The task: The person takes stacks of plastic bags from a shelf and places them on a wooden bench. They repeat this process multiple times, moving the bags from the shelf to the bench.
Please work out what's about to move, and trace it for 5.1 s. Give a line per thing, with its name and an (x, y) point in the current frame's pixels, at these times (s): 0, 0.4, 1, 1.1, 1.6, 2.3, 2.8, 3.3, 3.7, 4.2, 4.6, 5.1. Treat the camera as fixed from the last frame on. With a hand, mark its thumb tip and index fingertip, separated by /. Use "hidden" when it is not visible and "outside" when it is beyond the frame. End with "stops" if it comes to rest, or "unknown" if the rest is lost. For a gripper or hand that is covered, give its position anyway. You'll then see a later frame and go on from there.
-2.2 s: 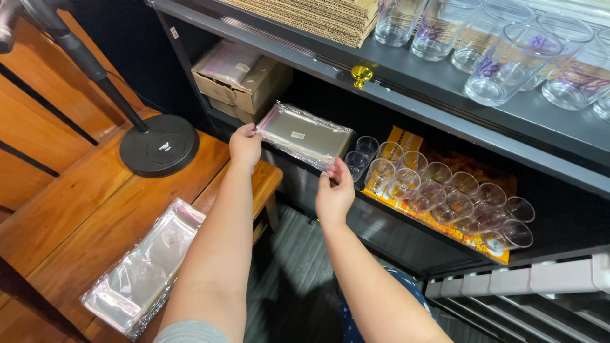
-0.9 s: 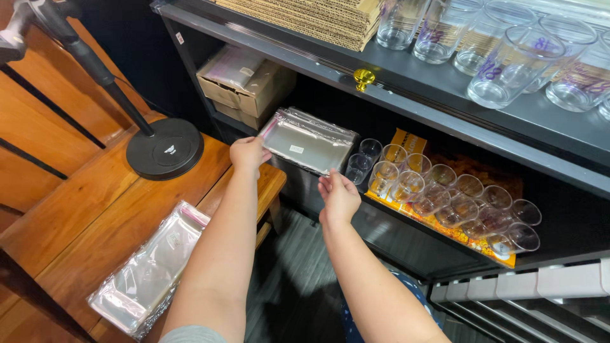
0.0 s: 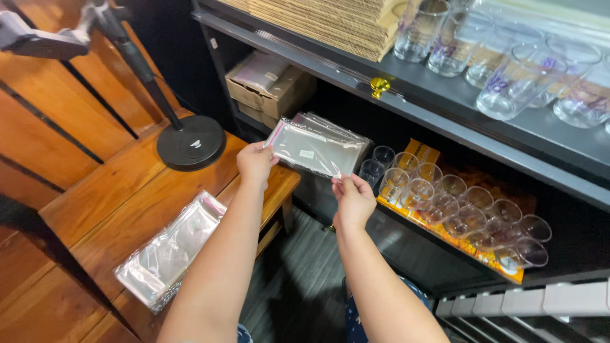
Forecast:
pack of clear plastic bags with pink strip: (313, 152) (263, 171) (175, 231) (171, 238) (173, 250) (173, 252) (174, 251) (173, 254) (177, 249) stops
left hand: (270, 145)/(267, 144) (215, 186)/(213, 183) (142, 275)/(141, 271) (139, 284)/(137, 280) (144, 296)/(142, 293) (145, 300)/(147, 300) (146, 301)/(145, 303) (144, 301)/(142, 301) (159, 253)/(157, 250) (264, 165)/(263, 164) (281, 147)/(278, 145) (283, 138)/(279, 136)
right hand: (344, 177)/(348, 175) (316, 180)/(318, 177) (240, 195)/(239, 192) (233, 201)/(233, 198) (228, 212)/(230, 208) (230, 216)/(232, 209) (233, 215)/(234, 211) (230, 216)/(232, 212) (286, 199)/(286, 194) (348, 180)/(348, 178) (351, 174)/(358, 169) (352, 173)/(357, 171)

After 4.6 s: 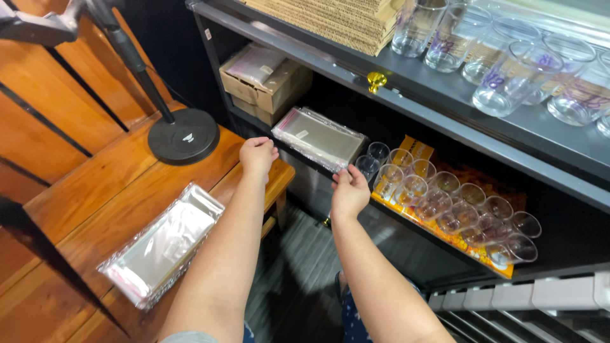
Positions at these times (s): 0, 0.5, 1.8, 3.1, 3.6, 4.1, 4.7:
pack of clear plastic bags with pink strip: (318, 138) (318, 139) (318, 140) (317, 147) (313, 148) (256, 162) (144, 234)
left hand: (271, 143)/(268, 141) (274, 134)/(270, 132) (271, 134)/(272, 137) (275, 141)/(269, 137) (267, 141)/(261, 137) (201, 160)/(193, 155) (105, 264)/(93, 261)
right hand: (342, 171)/(349, 166) (343, 170)/(348, 168) (345, 171)/(346, 174) (341, 178)/(345, 178) (337, 181)/(343, 179) (305, 183)/(308, 179) (220, 204)/(221, 200)

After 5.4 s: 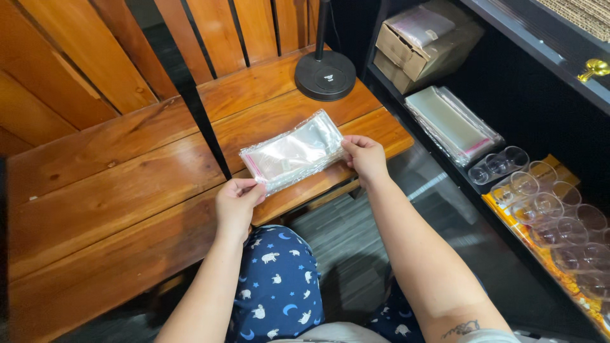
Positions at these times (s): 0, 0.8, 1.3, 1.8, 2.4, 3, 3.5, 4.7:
pack of clear plastic bags with pink strip: (293, 152) (295, 153) (296, 153) (296, 154) (315, 146) stops
pack of clear plastic bags with pink strip: (453, 125) (453, 125) (453, 125) (453, 125) (453, 125) (453, 125) (441, 124) (430, 133)
left hand: (265, 185)/(256, 182) (258, 180)/(252, 173) (257, 180)/(252, 174) (258, 179)/(253, 174) (317, 129)/(314, 124) (401, 111)/(397, 109) (410, 108)/(398, 100) (404, 106)/(400, 103)
right hand: (341, 141)/(342, 139) (344, 145)/(344, 142) (343, 146)/(344, 144) (343, 146)/(344, 144) (424, 147)/(423, 143) (460, 159)/(469, 161) (470, 154)/(471, 159) (462, 162)/(467, 168)

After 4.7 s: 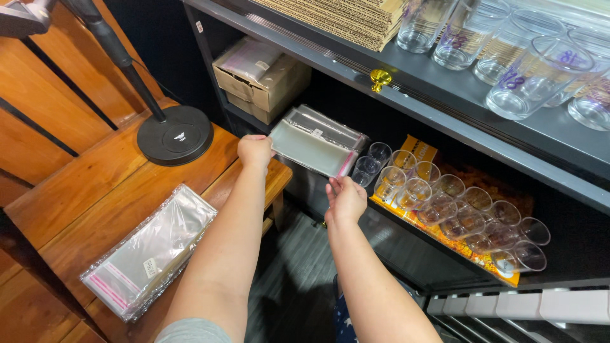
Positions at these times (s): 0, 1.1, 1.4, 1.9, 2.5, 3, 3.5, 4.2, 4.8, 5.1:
pack of clear plastic bags with pink strip: (312, 150) (307, 151) (296, 151) (208, 181) (133, 246) (137, 256) (139, 259) stops
left hand: (270, 140)/(266, 137) (264, 142)/(260, 137) (248, 142)/(242, 138) (149, 204)/(135, 193) (103, 299)/(80, 285) (118, 308)/(100, 295) (112, 302)/(90, 292) (101, 301)/(89, 290) (104, 302)/(93, 291) (106, 301)/(94, 291)
right hand: (339, 178)/(346, 180) (339, 178)/(344, 177) (334, 181)/(339, 179) (274, 183)/(279, 176) (207, 208)/(207, 200) (204, 212)/(203, 206) (206, 216)/(208, 200) (204, 220)/(203, 208) stops

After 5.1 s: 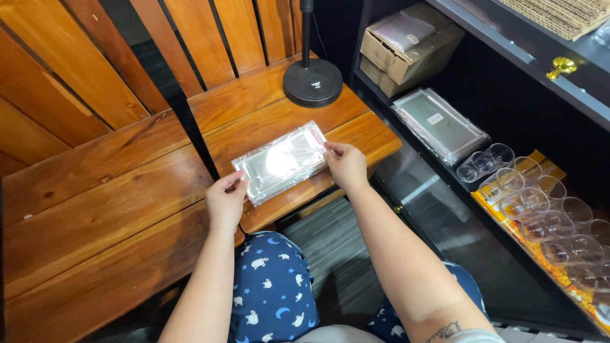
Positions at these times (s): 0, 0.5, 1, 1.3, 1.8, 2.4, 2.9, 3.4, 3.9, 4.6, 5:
pack of clear plastic bags with pink strip: (281, 161) (281, 162) (294, 157) stops
pack of clear plastic bags with white strip: (439, 125) (439, 125) (439, 125) (439, 125) (439, 125) (439, 125) (436, 126) (429, 128) stops
left hand: (247, 182)/(240, 172) (247, 184)/(240, 173) (251, 179)/(242, 169) (282, 145)/(277, 135) (384, 117)/(384, 113) (407, 109)/(390, 98) (406, 114)/(395, 104) (401, 111)/(391, 107) stops
right hand: (324, 155)/(325, 146) (325, 154)/(327, 145) (340, 152)/(343, 143) (405, 153)/(408, 145) (443, 162)/(458, 157) (442, 159)/(459, 158) (446, 158)/(458, 157) (446, 159)/(450, 160) stops

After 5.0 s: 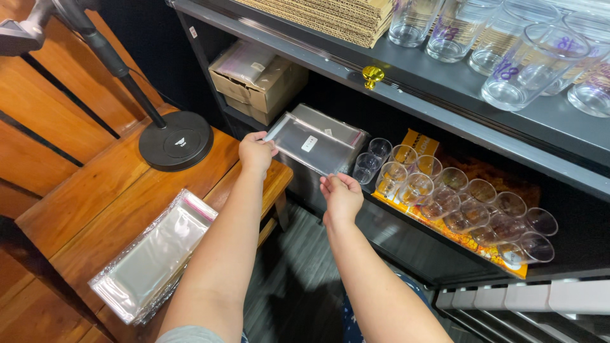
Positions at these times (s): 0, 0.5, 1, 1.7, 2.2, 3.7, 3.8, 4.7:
pack of clear plastic bags with white strip: (311, 145) (285, 145) (218, 167) (140, 244) (148, 250) (159, 246) stops
left hand: (270, 143)/(263, 136) (240, 147)/(229, 139) (163, 190)/(149, 187) (101, 304)/(83, 298) (127, 310)/(109, 304) (141, 312)/(127, 304) stops
right hand: (331, 177)/(336, 175) (318, 183)/(324, 181) (273, 188)/(278, 183) (204, 218)/(205, 209) (205, 218)/(205, 212) (212, 226)/(209, 220) stops

